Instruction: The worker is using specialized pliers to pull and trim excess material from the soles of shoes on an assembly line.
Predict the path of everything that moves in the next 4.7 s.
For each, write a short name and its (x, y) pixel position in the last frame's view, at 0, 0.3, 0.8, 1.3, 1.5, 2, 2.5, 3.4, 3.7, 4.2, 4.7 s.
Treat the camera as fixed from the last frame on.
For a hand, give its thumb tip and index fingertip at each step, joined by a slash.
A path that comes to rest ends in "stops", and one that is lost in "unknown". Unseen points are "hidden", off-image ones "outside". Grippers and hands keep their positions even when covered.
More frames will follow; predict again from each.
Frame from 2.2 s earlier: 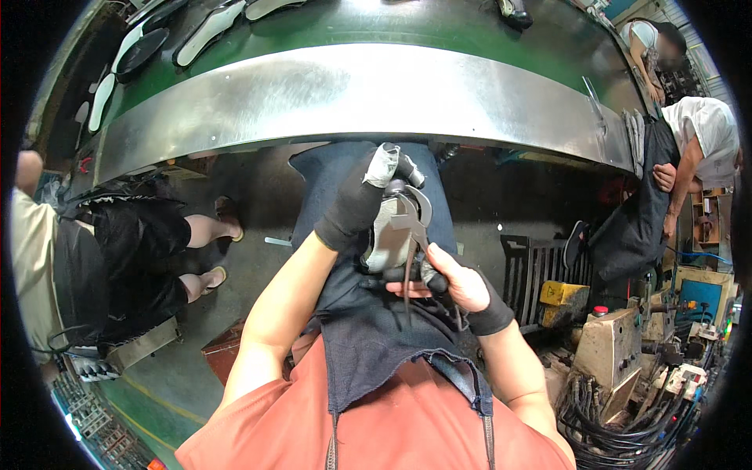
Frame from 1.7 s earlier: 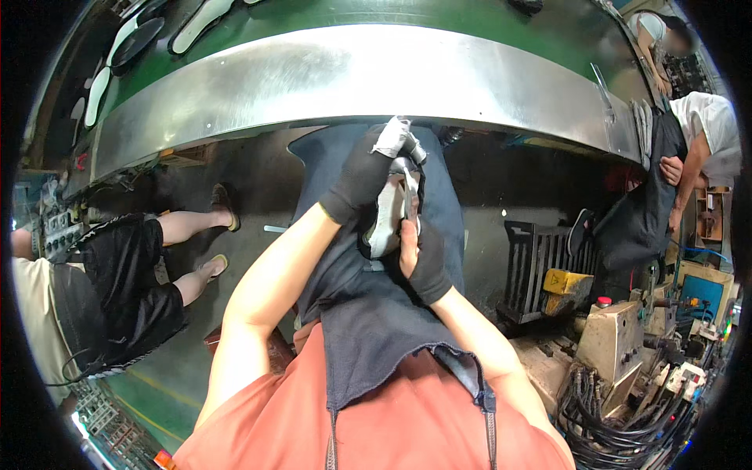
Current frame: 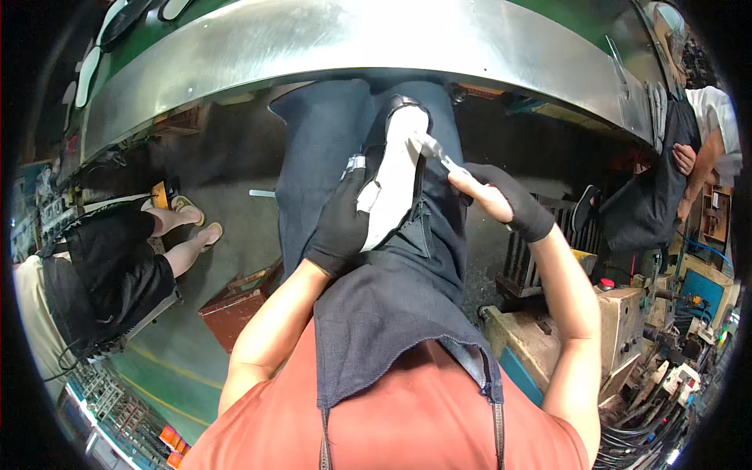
metal lasting pliers: (439, 156) (416, 169) (452, 159) (411, 222) (407, 221) (417, 218) (430, 197) (437, 207) (408, 192) (400, 195) (419, 152)
left hand: (366, 195)/(359, 163) (378, 182)/(373, 148) (400, 159)/(363, 122) (385, 231)/(343, 193) (390, 240)/(350, 194) (389, 189)/(367, 180) (378, 219)/(373, 197) (377, 195)/(367, 190) (383, 219)/(365, 187) (386, 226)/(369, 194) (395, 190)/(355, 136)
right hand: (447, 172)/(446, 186) (431, 185)/(454, 188) (469, 179)/(500, 181) (428, 238)/(439, 238) (418, 239)/(432, 242) (435, 233)/(451, 231) (441, 214)/(455, 216) (450, 229)/(465, 234) (421, 212)/(434, 216) (413, 221)/(429, 219) (437, 168)/(455, 178)

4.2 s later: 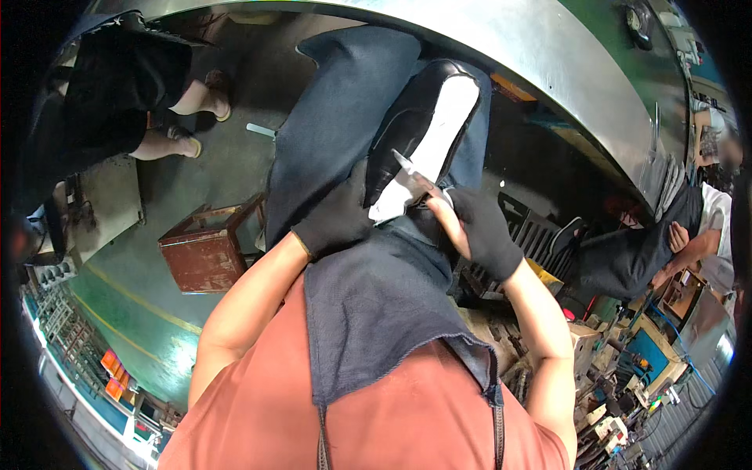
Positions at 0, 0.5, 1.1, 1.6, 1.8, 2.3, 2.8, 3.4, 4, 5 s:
metal lasting pliers: (419, 179) (457, 142) (478, 148) (452, 177) (479, 200) (431, 181) (429, 163) (385, 183) (467, 149) (495, 161)
black leather shoe with white insole: (425, 141) (407, 142) (391, 137) (392, 134) (350, 152) (410, 124) (394, 115) (382, 116) (421, 118) (462, 100)
left hand: (390, 204)/(379, 163) (417, 173)/(392, 100) (410, 125)/(390, 81) (391, 214)/(373, 157) (320, 183)/(311, 100) (403, 189)/(386, 137) (384, 148)/(386, 131) (378, 157)/(384, 123) (421, 102)/(444, 111) (487, 155)/(468, 70)
right hand: (426, 212)/(441, 214) (472, 167)/(482, 181) (493, 175)/(510, 183) (458, 202)/(461, 214) (483, 228)/(478, 236) (445, 206)/(458, 211) (444, 176)/(467, 162) (401, 219)/(415, 212) (489, 171)/(487, 188) (515, 176)/(522, 163)

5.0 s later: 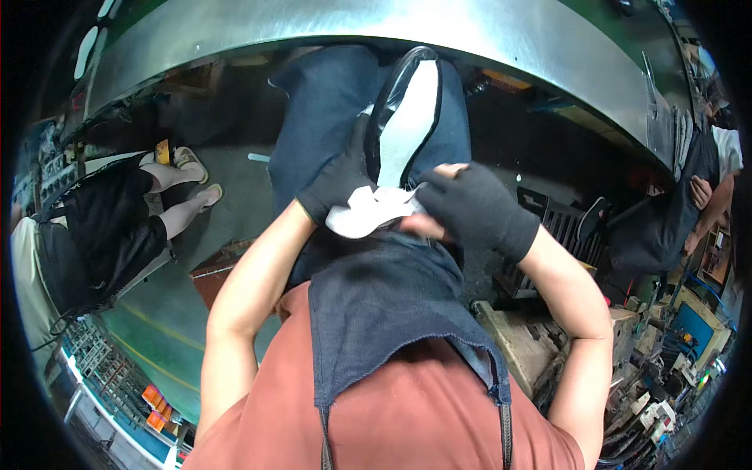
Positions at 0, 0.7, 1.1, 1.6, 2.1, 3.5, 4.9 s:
metal lasting pliers: (388, 211) (377, 172) (385, 183) (453, 181) (470, 178) (469, 173) (417, 145)
black leather shoe with white insole: (401, 132) (395, 135) (397, 134) (393, 141) outside stops
black leather shoe with white insole: hidden hidden hidden hidden hidden outside (389, 121)
left hand: (397, 200)/(368, 110) (392, 167)/(388, 128) (402, 193)/(371, 123) (406, 189)/(376, 106) (528, 125)/(550, 91) outside (386, 51)/(415, 67)
right hand: (409, 225)/(432, 202) (412, 210)/(425, 200) (411, 198)/(430, 189) (453, 204)/(450, 221) (464, 200)/(450, 223) (463, 185)/(446, 208) (414, 184)/(396, 213)

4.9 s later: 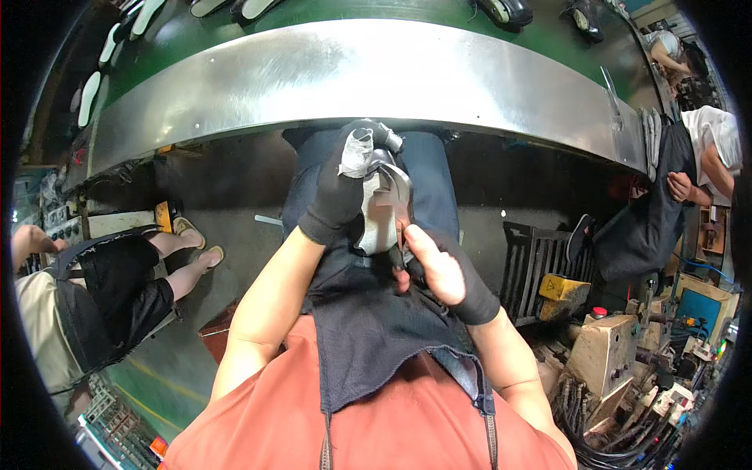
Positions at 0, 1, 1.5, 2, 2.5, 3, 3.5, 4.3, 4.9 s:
metal lasting pliers: (399, 206) (406, 294) (410, 318) (412, 179) (396, 203) (439, 205) (407, 235) (401, 253) (425, 237)
black leather shoe with white insole: (378, 202) (348, 214) (342, 255) (381, 215) (378, 223) (398, 206) (392, 208) (373, 212) (387, 205)
left hand: (367, 134)/(391, 141) (333, 177)/(388, 175) (339, 193)/(369, 185) (374, 186)/(363, 148) (356, 233)/(354, 201) (403, 189)/(378, 156) (387, 243)/(359, 197) (384, 265)/(372, 243) (391, 233)/(368, 217)
right hand: (401, 238)/(389, 264) (394, 304)/(403, 293) (397, 318)/(405, 303) (424, 170)/(409, 206) (410, 215)/(434, 215) (450, 217)/(468, 233) (422, 245)/(429, 243) (409, 267)/(425, 268) (445, 256)/(462, 254)

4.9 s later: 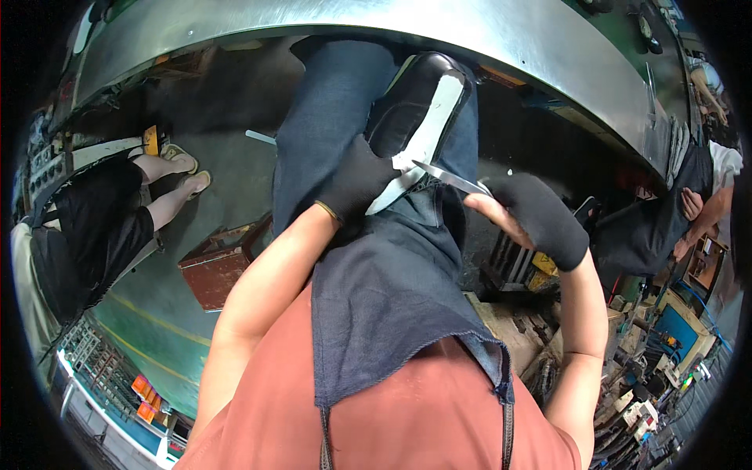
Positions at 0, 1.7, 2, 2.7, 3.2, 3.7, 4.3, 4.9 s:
metal lasting pliers: (449, 179) (437, 185) (380, 217) (488, 197) (434, 166) (425, 167) (391, 168) (433, 124)
black leather shoe with white insole: (417, 129) (421, 131) (411, 127) (328, 143) (417, 116) (414, 114) (408, 105) (421, 105)
left hand: (405, 167)/(379, 146) (393, 188)/(373, 152) (395, 193)/(368, 153) (302, 154)/(282, 95) (400, 170)/(381, 120) (371, 131)/(383, 114) (374, 115)/(385, 95) (376, 82)/(405, 89)
right hand: (470, 206)/(487, 207) (445, 206)/(455, 210) (409, 244)/(426, 231) (487, 224)/(486, 236) (444, 191)/(456, 194) (444, 184)/(465, 180) (411, 205)/(433, 194) (445, 149)/(464, 164)

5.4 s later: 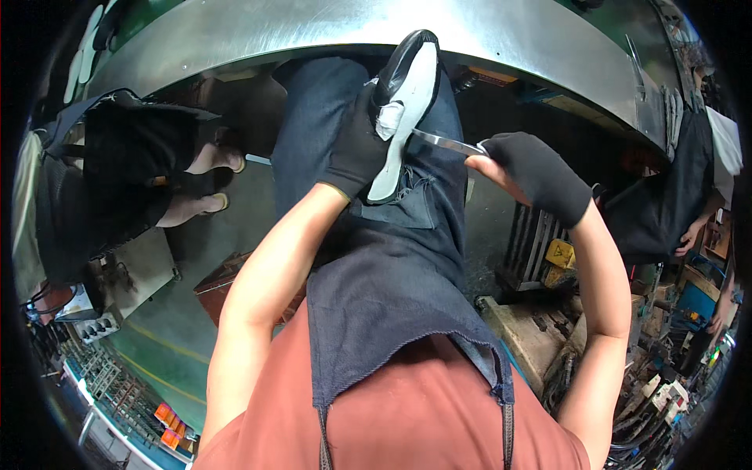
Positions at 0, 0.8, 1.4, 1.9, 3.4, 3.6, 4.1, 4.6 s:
metal lasting pliers: (449, 145) (439, 168) (423, 140) (458, 125) (447, 185) (435, 181) (447, 162) (441, 150)
black leather shoe with white insole: (401, 115) (397, 120) (406, 122) (408, 125) (403, 115) outside outside outside
left hand: (399, 111)/(384, 84) (379, 109)/(385, 107) (408, 159)/(380, 104) (405, 105)/(391, 96) (422, 144)/(390, 74) outside outside outside
right hand: (463, 166)/(485, 170) (449, 191)/(452, 202) (432, 167)/(442, 168) (465, 151)/(457, 175) (448, 207)/(440, 225) (439, 203)/(433, 223) (447, 180)/(439, 202) (440, 172)/(432, 193)

